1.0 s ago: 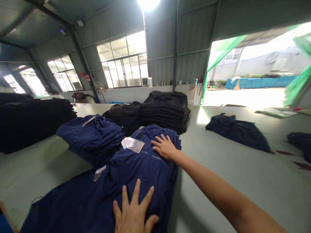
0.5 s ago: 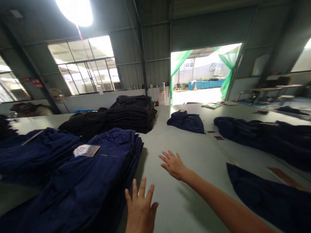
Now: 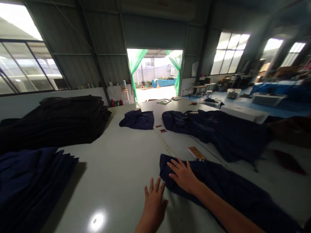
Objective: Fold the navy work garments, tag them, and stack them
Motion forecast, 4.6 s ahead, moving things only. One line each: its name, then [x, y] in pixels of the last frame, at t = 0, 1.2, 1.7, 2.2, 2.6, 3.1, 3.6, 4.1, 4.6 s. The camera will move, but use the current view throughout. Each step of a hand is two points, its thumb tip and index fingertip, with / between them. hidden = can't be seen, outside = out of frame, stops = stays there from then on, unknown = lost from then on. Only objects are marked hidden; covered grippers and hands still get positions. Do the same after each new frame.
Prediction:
navy hooded jacket: [224, 193] [169, 191] [154, 196] [141, 203] [143, 203] [151, 206] [154, 204] [154, 195] [134, 194]
left hand: [162, 204]/[164, 182] [136, 205]/[124, 187] outside/[135, 219] [122, 215]/[122, 198] [129, 205]/[126, 189] outside/[128, 200] [117, 195]/[121, 185] [119, 202]/[122, 195] [113, 217]/[110, 191]
right hand: [170, 174]/[168, 163] [158, 190]/[152, 180] [150, 143]/[147, 140] unknown

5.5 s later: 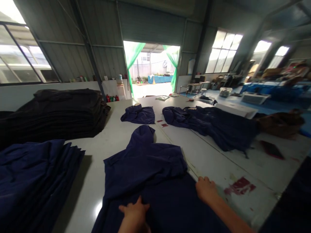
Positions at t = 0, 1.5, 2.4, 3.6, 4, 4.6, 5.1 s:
navy hooded jacket: [148, 194] [151, 176] [153, 171] [160, 178] [158, 182] [159, 173] [153, 173]
left hand: [147, 231]/[151, 203] [162, 159]/[163, 155] [178, 169]/[178, 158] [161, 171]/[155, 166] [166, 168]/[161, 165] [186, 165]/[186, 161] [185, 173]/[184, 164]

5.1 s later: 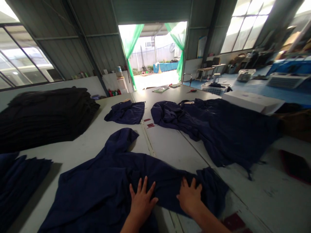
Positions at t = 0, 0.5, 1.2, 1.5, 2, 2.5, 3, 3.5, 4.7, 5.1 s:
navy hooded jacket: [107, 197] [109, 195] [107, 193] [106, 193] [104, 193] [103, 192] [105, 187] [105, 188] [96, 212] [96, 205]
left hand: [152, 195]/[155, 183] [154, 179]/[153, 166] [155, 185]/[152, 168] [154, 185]/[149, 168] [148, 181]/[149, 183] [139, 169]/[146, 155] [149, 167]/[148, 160] [145, 182]/[155, 175] [131, 202]/[137, 178] [148, 199]/[144, 180]
right hand: [178, 193]/[177, 181] [158, 181]/[157, 169] [165, 175]/[165, 176] [164, 175]/[164, 173] [175, 175]/[171, 175] [195, 171]/[194, 170] [201, 180]/[197, 170] [211, 180]/[213, 172] [221, 179]/[216, 175] [220, 185]/[225, 183]

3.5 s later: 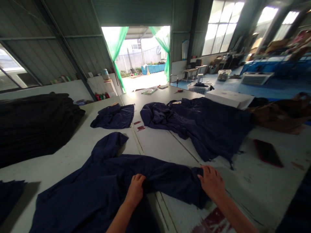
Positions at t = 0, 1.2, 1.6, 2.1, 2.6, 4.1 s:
navy hooded jacket: [92, 204] outside [81, 226] [84, 218] [89, 210] [91, 201]
left hand: [137, 188]/[147, 179] [123, 213]/[129, 185] [141, 206]/[136, 187] [140, 180]/[144, 176] [142, 172]/[145, 173] [134, 176]/[137, 171]
right hand: [200, 176]/[201, 168] [207, 175]/[204, 171] [207, 180]/[211, 178] [207, 182]/[204, 175] [216, 182]/[213, 167] [213, 172]/[213, 164]

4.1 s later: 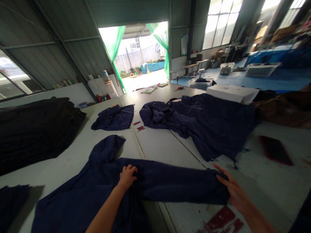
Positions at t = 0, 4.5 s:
navy hooded jacket: [90, 206] [99, 191]
left hand: [134, 178]/[137, 173] [147, 171]/[143, 161]
right hand: [215, 173]/[214, 164] [231, 167]/[234, 162]

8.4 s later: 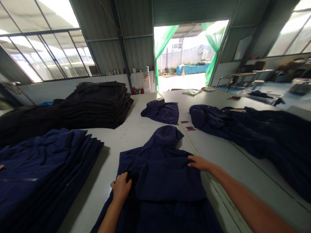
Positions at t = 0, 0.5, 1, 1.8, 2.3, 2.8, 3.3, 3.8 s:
navy hooded jacket: [158, 195] [161, 197] [161, 196] [156, 195] [157, 194] [161, 192] [160, 178] [159, 180]
left hand: [128, 178]/[128, 175] [124, 175]/[125, 166] [120, 177]/[118, 162] [138, 177]/[138, 167] [147, 172]/[146, 162] [148, 187]/[147, 175] [154, 143]/[153, 141] [134, 158]/[137, 157]
right hand: [190, 166]/[187, 163] [193, 164]/[195, 166] [195, 165]/[192, 161] [168, 198]/[165, 177] [172, 171]/[171, 161] [178, 189]/[176, 176] [176, 138]/[175, 137] [186, 161]/[178, 162]

